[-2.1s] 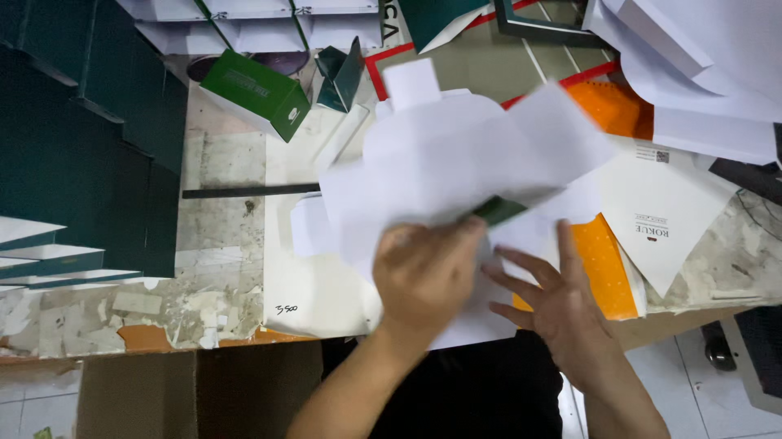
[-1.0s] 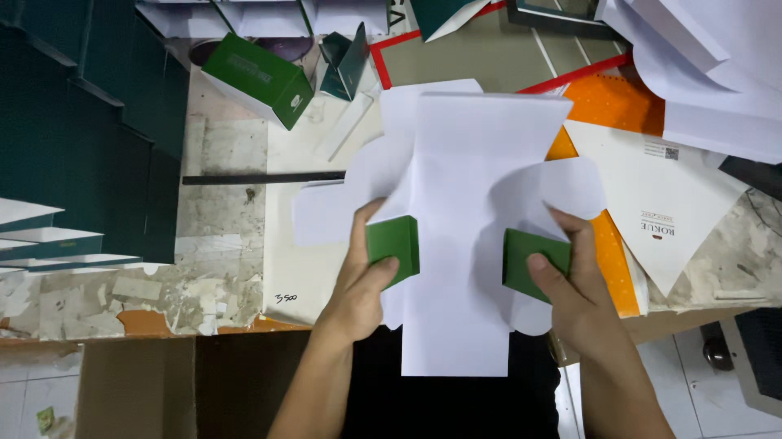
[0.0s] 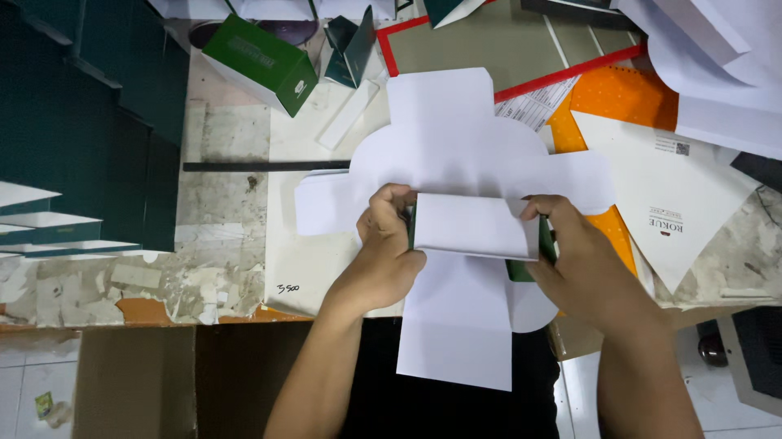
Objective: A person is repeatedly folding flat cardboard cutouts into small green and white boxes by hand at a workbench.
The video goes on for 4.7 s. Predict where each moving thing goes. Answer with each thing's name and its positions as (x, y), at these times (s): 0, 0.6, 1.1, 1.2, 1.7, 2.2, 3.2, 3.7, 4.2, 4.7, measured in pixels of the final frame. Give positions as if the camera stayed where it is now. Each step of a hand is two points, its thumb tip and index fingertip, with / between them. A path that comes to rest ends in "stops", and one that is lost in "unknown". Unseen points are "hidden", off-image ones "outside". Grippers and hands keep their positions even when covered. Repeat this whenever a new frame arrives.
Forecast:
green and white cardboard box cutout: (464, 250) (466, 252) (462, 258) (462, 258) (463, 254) (466, 255) (469, 258) (466, 257) (462, 258) (478, 277)
left hand: (406, 257)/(407, 196) (403, 257)/(420, 205) (427, 228)/(422, 207) (415, 226)/(426, 202) (416, 207)/(429, 213) (429, 195)/(440, 207) (433, 212)/(446, 218) (445, 208)/(445, 220) (422, 204)/(433, 220) (438, 234)/(464, 203)
right hand: (541, 265)/(528, 217) (527, 246)/(509, 205) (517, 245)/(517, 219) (521, 236)/(515, 208) (525, 219)/(511, 197) (527, 219)/(527, 217) (528, 211)/(528, 211) (494, 222)/(499, 205) (521, 221)/(513, 214) (519, 214)/(515, 225)

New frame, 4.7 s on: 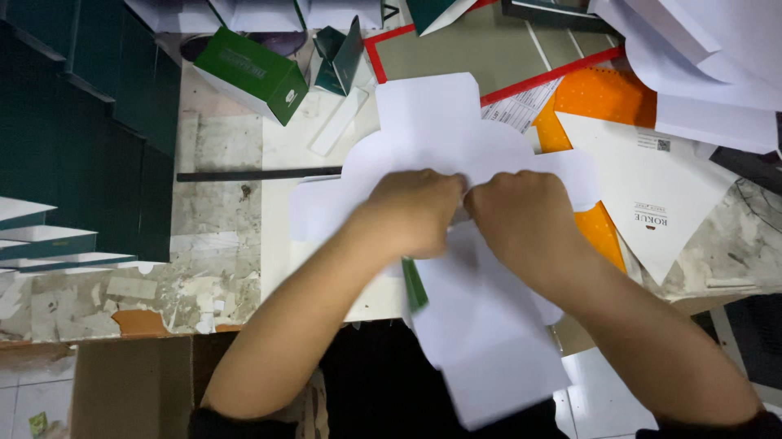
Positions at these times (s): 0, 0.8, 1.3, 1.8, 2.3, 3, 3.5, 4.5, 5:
green and white cardboard box cutout: (470, 274) (453, 222) (445, 243) (452, 249) (452, 255) (447, 260) (453, 262) (464, 252) (472, 211)
left hand: (429, 233)/(454, 202) (390, 223)/(379, 223) (389, 232)/(395, 214) (400, 224)/(401, 226) (417, 306)/(396, 213) (390, 251)/(405, 217) (401, 244)/(416, 241) (420, 250)/(426, 215) (434, 239)/(420, 151)
right hand: (508, 212)/(504, 222) (508, 235)/(526, 201) (509, 235)/(508, 232) (496, 231)/(502, 229) (491, 231)/(505, 247) (491, 256)/(475, 219) (506, 240)/(496, 240) (479, 232)/(484, 179) (487, 224)/(513, 144)

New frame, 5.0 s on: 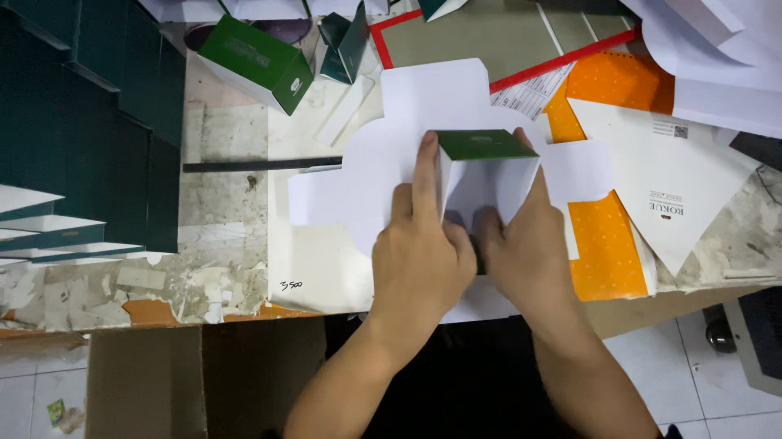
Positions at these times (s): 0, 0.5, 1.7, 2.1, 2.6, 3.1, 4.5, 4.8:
green and white cardboard box cutout: (481, 201) (466, 232) (467, 255) (465, 254) (465, 218) (470, 240) (487, 216) (464, 243)
left hand: (443, 230)/(428, 139) (420, 204)/(444, 197) (438, 211)/(484, 131) (435, 205)/(475, 134) (421, 235)/(410, 162) (415, 245)/(433, 180) (483, 250)/(432, 153) (426, 215)/(437, 211)
right hand: (496, 214)/(524, 132) (493, 242)/(485, 163) (478, 222)/(486, 191) (479, 222)/(479, 188) (481, 222)/(502, 151) (498, 193)/(467, 170) (522, 175)/(528, 150) (486, 213)/(480, 173)

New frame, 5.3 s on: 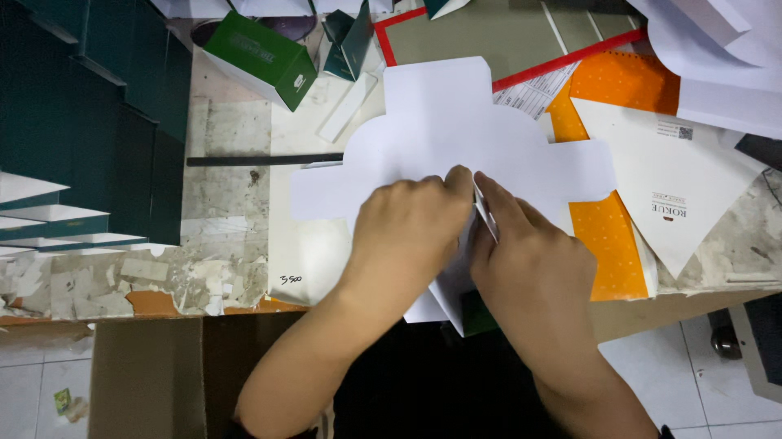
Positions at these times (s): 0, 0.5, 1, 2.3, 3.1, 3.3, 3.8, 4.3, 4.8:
green and white cardboard box cutout: (464, 250) (473, 223) (474, 255) (435, 253) (95, 382) (141, 402) hidden hidden hidden
green and white cardboard box cutout: (447, 161) (447, 161) (447, 161) (447, 161) (451, 183) (449, 184) stops
left hand: (429, 208)/(445, 204) (456, 210)/(426, 130) (431, 244)/(437, 165) (396, 188)/(469, 165) (90, 366)/(106, 380) (166, 368)/(44, 367) (386, 282)/(421, 265) (412, 254)/(374, 195) (417, 263)/(430, 224)
right hand: (494, 227)/(485, 176) (500, 211)/(533, 135) (479, 191)/(472, 186) (464, 230)/(448, 208) (479, 347)/(459, 278) (496, 329)/(466, 270) (505, 304)/(483, 262) (488, 254)/(517, 180) (460, 254)/(465, 209)

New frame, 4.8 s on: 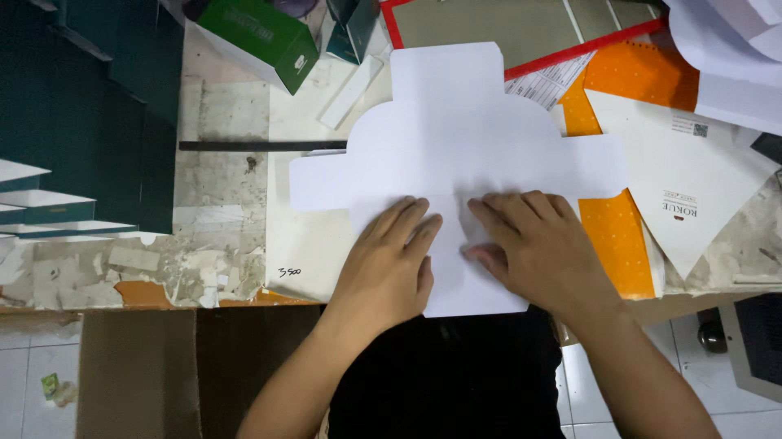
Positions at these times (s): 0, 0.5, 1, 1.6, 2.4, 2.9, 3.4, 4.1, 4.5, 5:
left hand: (422, 259)/(437, 219) (432, 236)/(457, 200) (422, 199)/(451, 143) (421, 183)/(424, 145) (430, 219)/(418, 161) (428, 210)/(418, 161) (441, 208)/(429, 162) (418, 277)/(422, 268) (425, 255)/(443, 254) (443, 279)/(445, 274)
right hand: (467, 250)/(473, 203) (489, 262)/(488, 214) (488, 187)/(482, 155) (448, 201)/(443, 180) (494, 195)/(492, 159) (507, 215)/(503, 193) (517, 207)/(511, 176) (565, 174)/(534, 194) (504, 272)/(483, 264) (498, 279)/(491, 275)

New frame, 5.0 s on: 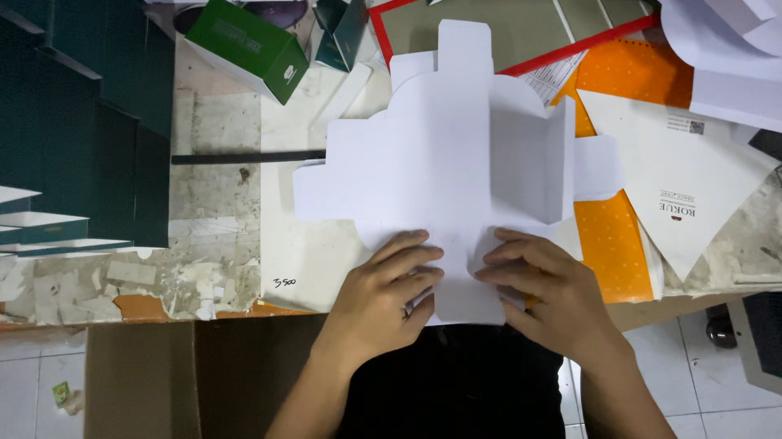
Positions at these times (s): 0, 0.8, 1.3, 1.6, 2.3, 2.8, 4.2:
green and white cardboard box cutout: (458, 183) (457, 182) (461, 175) (465, 167) (459, 170) (461, 169) (447, 191)
left hand: (438, 289)/(439, 284) (441, 286)/(457, 231) (435, 218)/(471, 177) (439, 202)/(453, 156) (466, 204)/(435, 148) (456, 233)/(419, 166) (418, 262)/(421, 262)
right hand: (493, 287)/(486, 282) (476, 276)/(482, 226) (496, 225)/(491, 163) (493, 203)/(494, 155) (481, 209)/(482, 165) (463, 211)/(472, 176) (553, 211)/(556, 187)

